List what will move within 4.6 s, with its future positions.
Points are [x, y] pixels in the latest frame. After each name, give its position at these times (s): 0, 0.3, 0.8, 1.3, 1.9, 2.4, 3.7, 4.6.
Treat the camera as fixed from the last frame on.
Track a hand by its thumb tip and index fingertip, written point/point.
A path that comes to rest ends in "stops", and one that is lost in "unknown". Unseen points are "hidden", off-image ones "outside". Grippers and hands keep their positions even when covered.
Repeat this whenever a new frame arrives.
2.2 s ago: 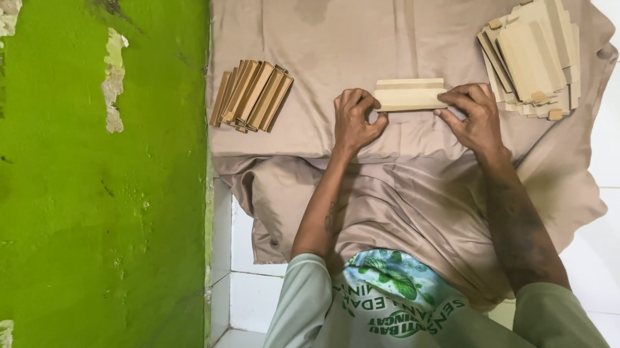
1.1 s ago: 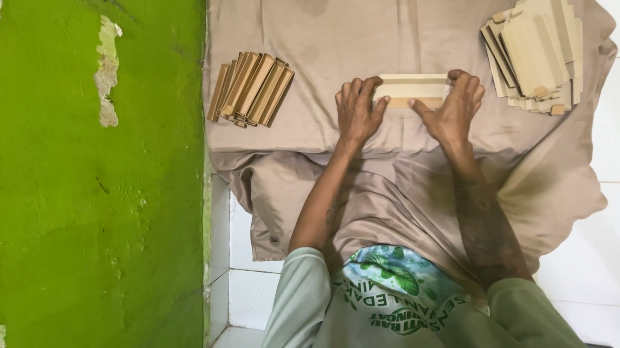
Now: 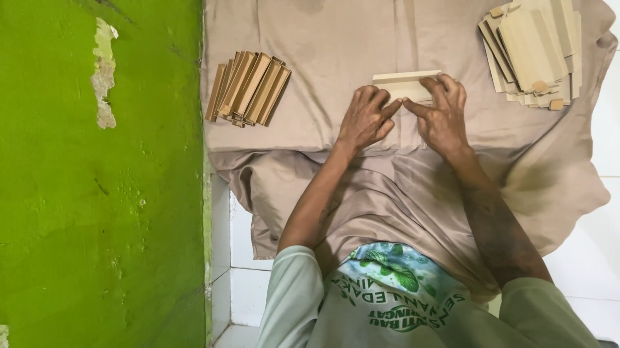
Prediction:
tan cardboard box blank: [407, 87] [408, 88] [390, 93] [401, 96] [405, 102] [406, 102] [414, 100] [410, 96]
left hand: [394, 115]/[398, 107] [383, 115]/[382, 108] [390, 103]/[372, 80] [387, 111]/[399, 103] [392, 112]/[390, 102] [386, 106]/[385, 99] [381, 110]/[383, 101] [394, 117]/[394, 112]
right hand: [416, 107]/[405, 105] [428, 110]/[421, 101] [409, 134]/[416, 123] [423, 110]/[416, 95] [415, 110]/[415, 108] [424, 109]/[423, 107] [443, 106]/[437, 108] [413, 124]/[403, 109]

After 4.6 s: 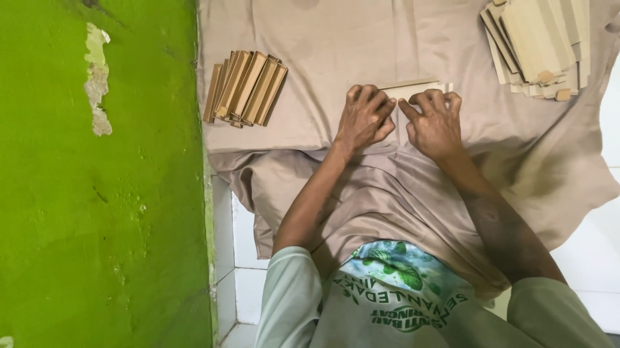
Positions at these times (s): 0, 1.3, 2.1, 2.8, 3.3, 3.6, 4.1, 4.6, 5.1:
tan cardboard box blank: [408, 92] [405, 92] [404, 90] [396, 97] [411, 105] [412, 98] [405, 96] stops
left hand: [392, 114]/[392, 109] [386, 106]/[377, 105] [388, 100]/[369, 90] [404, 116]/[376, 100] [393, 115]/[400, 103] [396, 113]/[389, 102] [385, 103]/[382, 101] [386, 100]/[372, 98] [389, 101]/[370, 93]
right hand: [412, 120]/[401, 105] [432, 97]/[438, 98] [417, 101]/[450, 82] [425, 104]/[429, 105] [420, 109]/[417, 93] [422, 101]/[424, 98] [423, 102]/[423, 98] [423, 100]/[441, 91] [429, 96]/[454, 83]

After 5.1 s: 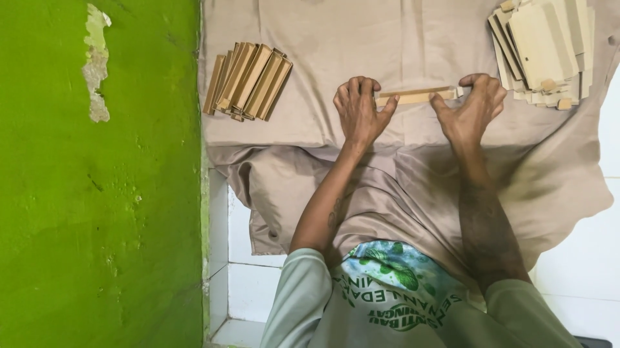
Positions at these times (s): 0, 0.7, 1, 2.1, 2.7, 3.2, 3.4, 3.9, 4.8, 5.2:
tan cardboard box blank: [415, 97] [429, 88] [413, 103] [402, 96] [423, 103] [413, 98] [414, 98] [411, 97] [411, 96] [411, 104]
left hand: [396, 102]/[377, 94] [391, 101]/[379, 84] [395, 100]/[384, 82] [405, 114]/[395, 94] [398, 117]/[397, 103] [381, 109]/[387, 105] [392, 105]/[385, 107] [391, 101]/[372, 99] [380, 101]/[381, 91] [382, 101]/[382, 97]
right hand: [435, 100]/[462, 87] [447, 93]/[454, 85] [433, 103]/[432, 94] [409, 130]/[404, 124] [423, 107]/[431, 105] [432, 104]/[436, 101] [433, 102]/[443, 99] [435, 98]/[456, 92] [440, 105]/[441, 95] [433, 109]/[436, 109]

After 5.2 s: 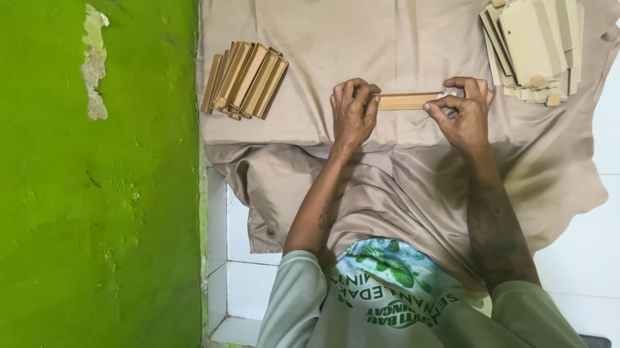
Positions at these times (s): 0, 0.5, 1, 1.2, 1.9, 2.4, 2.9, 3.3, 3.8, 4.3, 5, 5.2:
left hand: [377, 98]/[377, 94] [378, 104]/[382, 100] [382, 104]/[383, 100] [376, 103]/[380, 101] [385, 111]/[397, 98] [383, 116]/[378, 88] [384, 113]/[382, 103] [377, 105]/[375, 104] [384, 104]/[369, 110] [371, 110]/[378, 108] [378, 112]/[373, 92] [390, 105]/[380, 96]
right hand: [428, 106]/[431, 106] [433, 99]/[426, 97] [430, 95]/[426, 96] [432, 96]/[428, 96] [426, 112]/[407, 101] [439, 101]/[436, 94] [437, 94]/[441, 85] [432, 104]/[431, 101] [425, 100]/[440, 100] [424, 101]/[440, 98] [445, 97]/[443, 81] [449, 100]/[444, 85]

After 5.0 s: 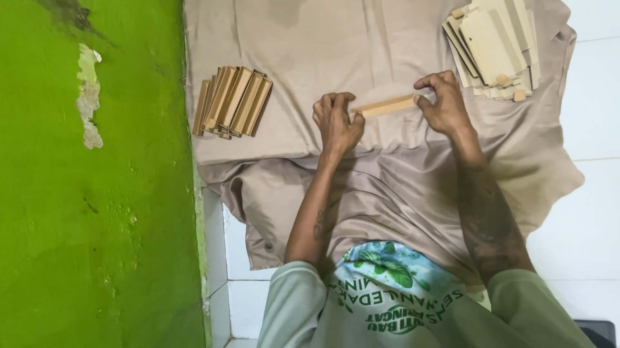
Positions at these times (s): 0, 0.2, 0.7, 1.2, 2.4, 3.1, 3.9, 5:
tan cardboard box blank: [386, 106] [387, 103] [389, 104] [386, 105] [388, 108] [383, 111] [371, 103] [373, 104]
left hand: [359, 119]/[353, 102] [369, 111]/[360, 105] [397, 115]/[390, 112] [395, 111]/[391, 111] [397, 111]/[395, 109] [397, 114]/[396, 105] [365, 110]/[367, 100] [392, 110]/[391, 106]
right hand: [420, 100]/[417, 86] [424, 103]/[417, 89] [416, 100]/[420, 99] [413, 109]/[414, 106] [420, 102]/[425, 81] [410, 106]/[412, 82] [421, 100]/[425, 82] [402, 109]/[402, 105]

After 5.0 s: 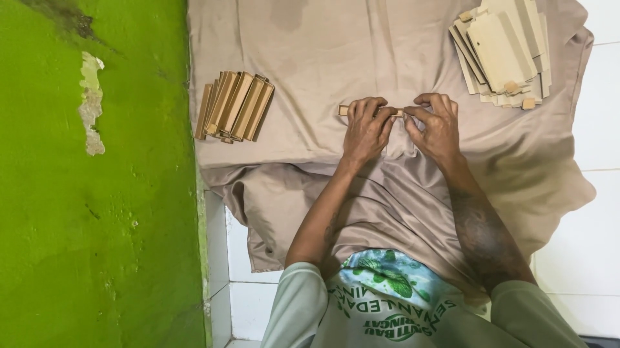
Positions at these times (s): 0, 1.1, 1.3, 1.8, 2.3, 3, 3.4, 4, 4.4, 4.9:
tan cardboard box blank: [376, 112] [371, 114] [371, 114] [373, 113] [369, 117] [227, 110] [237, 106] stops
tan cardboard box blank: [500, 50] [500, 50] [500, 50] [500, 50] [500, 50] [500, 50] [500, 50] [497, 49] [499, 49] [385, 101]
left hand: [395, 118]/[395, 114] [395, 120]/[396, 104] [393, 121]/[396, 103] [391, 121]/[384, 105] [350, 119]/[351, 113] [234, 126]/[212, 113] [312, 111]/[303, 93] [346, 105]/[341, 97] [348, 105]/[340, 90] [365, 120]/[361, 116]
right hand: [405, 117]/[406, 113] [401, 114]/[404, 99] [401, 113]/[406, 99] [402, 110]/[395, 100] [399, 116]/[396, 107] [399, 116]/[399, 108] [398, 117]/[399, 108] [493, 81]/[489, 80] [497, 74]/[497, 68] [401, 120]/[402, 115]

